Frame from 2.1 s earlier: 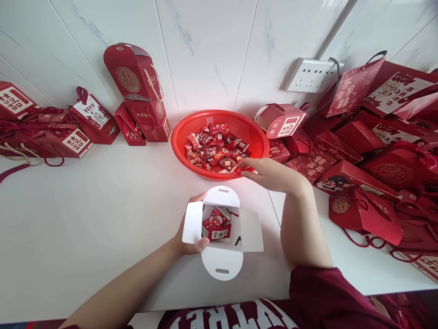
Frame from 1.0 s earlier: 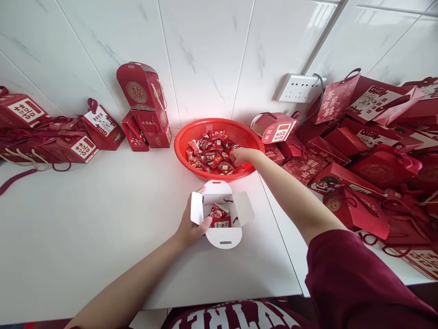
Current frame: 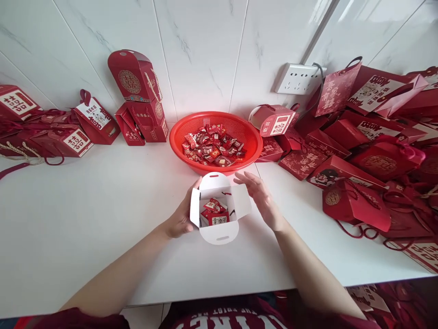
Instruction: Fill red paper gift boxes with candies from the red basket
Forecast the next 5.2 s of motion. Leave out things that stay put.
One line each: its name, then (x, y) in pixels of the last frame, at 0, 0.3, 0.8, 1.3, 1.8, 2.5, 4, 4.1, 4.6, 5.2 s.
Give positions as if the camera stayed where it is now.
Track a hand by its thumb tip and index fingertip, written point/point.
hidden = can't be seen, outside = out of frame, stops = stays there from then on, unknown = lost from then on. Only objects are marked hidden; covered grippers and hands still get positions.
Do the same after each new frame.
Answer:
red gift box with slotted flaps: (218, 209) (219, 210) (221, 211) (221, 213) (221, 213) (220, 214) (158, 172) (146, 161) (146, 141) (147, 137)
left hand: (190, 228)/(203, 180) (207, 220)/(203, 180) (210, 215)/(205, 180) (210, 217)/(214, 193) (210, 217)/(216, 201) (207, 212)/(216, 200) (159, 177)/(160, 164) (152, 163)/(147, 154) (160, 143)/(150, 132) (159, 142)/(152, 130)
right hand: (264, 196)/(245, 174) (238, 200)/(232, 182) (232, 207)/(225, 191) (234, 207)/(226, 192) (238, 229)/(222, 201) (232, 217)/(222, 201) (238, 201)/(237, 185) (235, 204)/(233, 188) (231, 209)/(227, 193) (233, 205)/(226, 193)

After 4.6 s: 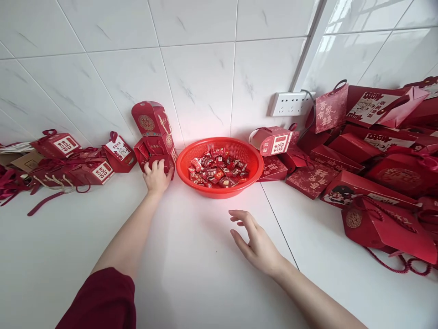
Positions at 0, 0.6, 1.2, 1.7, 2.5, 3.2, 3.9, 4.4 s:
red gift box with red cord handles: (385, 228) (385, 228) (384, 223) (299, 214) (225, 254) (223, 231) (222, 234) (226, 245)
left hand: (172, 168)/(164, 160) (171, 167)/(165, 157) (195, 210)/(202, 198) (218, 235)/(230, 228) (219, 263)/(221, 236) (201, 223)/(196, 233) (205, 225)/(197, 235) (221, 268)/(212, 242)
right hand: (236, 232)/(230, 215) (237, 228)/(229, 215) (358, 206)/(398, 202) (328, 206)/(322, 210) (229, 279)/(219, 257) (241, 223)/(251, 231) (238, 225)/(247, 234) (235, 226)/(240, 232)

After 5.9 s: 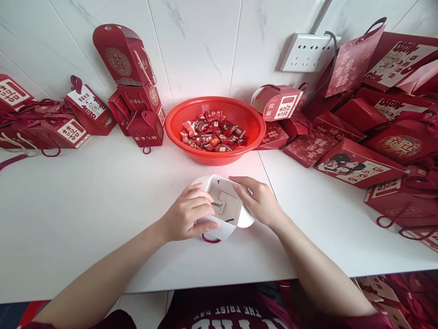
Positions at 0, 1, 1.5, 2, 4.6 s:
red gift box with red cord handles: (222, 208) (214, 192) stops
left hand: (218, 224)/(213, 220) (193, 189)/(202, 183) (199, 196)/(203, 190) (199, 197)/(204, 189) (199, 197)/(203, 185)
right hand: (235, 185)/(228, 180) (242, 176)/(234, 188) (238, 129)/(233, 130) unknown

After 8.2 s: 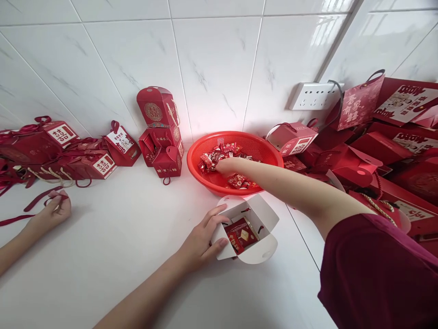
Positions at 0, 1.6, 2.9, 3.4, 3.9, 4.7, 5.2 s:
red and gold wrapped candies: hidden hidden hidden hidden (218, 160) (245, 203) (257, 244)
left hand: (226, 239)/(229, 223) (226, 236)/(230, 221) (226, 239)/(230, 222) (226, 240)/(230, 223) (226, 241)/(230, 222) (229, 236)/(232, 220) (227, 242)/(226, 233)
right hand: (221, 180)/(220, 175) outside (207, 172)/(206, 165) (208, 160)/(208, 155) (220, 167)/(219, 163) (251, 211)/(238, 198) (356, 254)/(330, 222)

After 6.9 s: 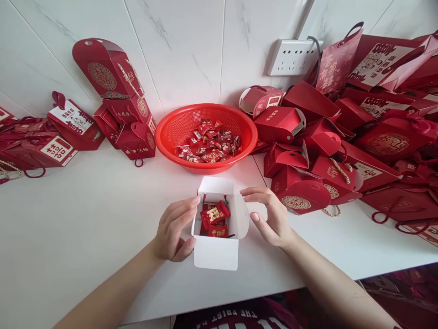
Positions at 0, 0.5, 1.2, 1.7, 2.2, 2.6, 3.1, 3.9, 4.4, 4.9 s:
red gift box with red cord handles: (217, 220) (217, 224) (216, 219) (215, 223) (215, 226) (215, 223) (189, 218) (116, 123) (111, 124) (111, 123)
left hand: (192, 237)/(194, 213) (200, 242)/(207, 209) (205, 246)/(193, 200) (212, 250)/(204, 197) (212, 256)/(216, 205) (213, 251)/(219, 213) (181, 222)/(192, 198) (142, 136)/(82, 110) (140, 141)/(92, 136) (135, 140)/(100, 139)
right hand: (251, 213)/(244, 201) (244, 261)/(235, 209) (236, 222)/(242, 186) (227, 232)/(226, 192) (229, 242)/(217, 203) (230, 227)/(221, 217) (239, 212)/(233, 202) (236, 210)/(228, 200) (236, 208)/(228, 200) (233, 210)/(226, 205)

